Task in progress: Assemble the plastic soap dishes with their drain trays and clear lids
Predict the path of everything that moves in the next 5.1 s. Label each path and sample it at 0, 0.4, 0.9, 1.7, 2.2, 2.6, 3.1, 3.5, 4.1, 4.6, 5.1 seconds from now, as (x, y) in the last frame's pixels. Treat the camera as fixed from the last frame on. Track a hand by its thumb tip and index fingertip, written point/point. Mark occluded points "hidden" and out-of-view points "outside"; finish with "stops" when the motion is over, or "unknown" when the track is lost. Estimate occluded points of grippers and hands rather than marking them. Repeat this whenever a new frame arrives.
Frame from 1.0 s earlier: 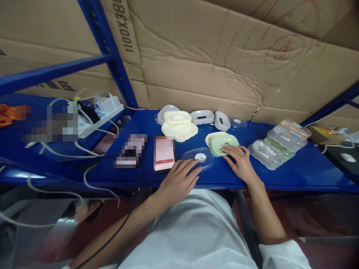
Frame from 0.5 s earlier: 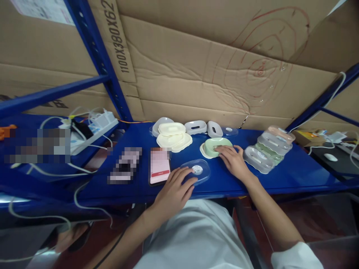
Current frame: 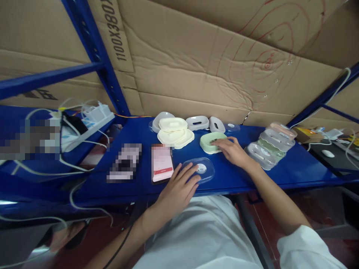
green drain tray: (214, 142) (216, 149) (212, 158) (213, 154) (208, 156) (208, 159) (210, 165) (220, 151) (268, 147) (261, 146) (267, 148)
clear lid with sticker: (199, 170) (201, 171) (213, 156) (214, 150) (208, 152) (208, 156) (210, 162) (220, 148) (269, 145) (261, 144) (269, 145)
cream soap dish base: (210, 146) (214, 153) (214, 164) (214, 161) (208, 163) (209, 165) (211, 172) (220, 157) (267, 152) hidden hidden
left hand: (195, 185)/(199, 181) (195, 185)/(202, 181) (211, 169)/(214, 164) (207, 156)/(211, 151) (200, 162)/(208, 153) (202, 166)/(205, 157) (203, 175)/(205, 164) (204, 177)/(208, 165) (205, 180)/(208, 173) stops
right hand: (222, 148)/(210, 142) (219, 160)/(210, 153) (222, 167)/(219, 149) (224, 164)/(222, 148) (223, 165)/(218, 151) (221, 170)/(217, 154) (217, 178)/(215, 158) (224, 161)/(222, 144) (271, 154)/(280, 144) (252, 148)/(258, 135) (216, 140)/(218, 128)

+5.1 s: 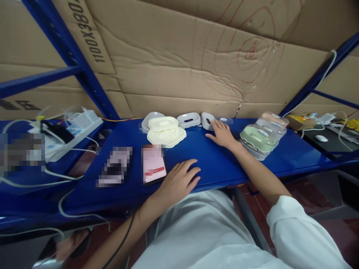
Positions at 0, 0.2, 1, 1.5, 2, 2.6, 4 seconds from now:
white slotted drain tray: (208, 120) (211, 123) (202, 163) (199, 164) (192, 155) (204, 155) (205, 167)
cream soap dish base: (163, 124) (163, 124) (162, 123) (206, 135) (203, 168) (206, 171) (196, 180)
cream soap dish base: (167, 136) (167, 136) (167, 136) (167, 136) (167, 136) (167, 136) (174, 136)
cream soap dish base: hidden hidden hidden (169, 142) (169, 142) (169, 142) (189, 143)
left hand: (197, 176)/(200, 171) (198, 177)/(201, 170) (198, 177)/(202, 172) (199, 177)/(201, 173) (192, 166)/(194, 161) (196, 171)/(202, 159) (201, 179)/(203, 175)
right hand: (208, 135)/(210, 123) (212, 131)/(211, 128) (176, 130)/(171, 125) (213, 147)/(211, 143) (215, 172)/(212, 157) (218, 167)/(215, 155) (180, 142)/(182, 138)

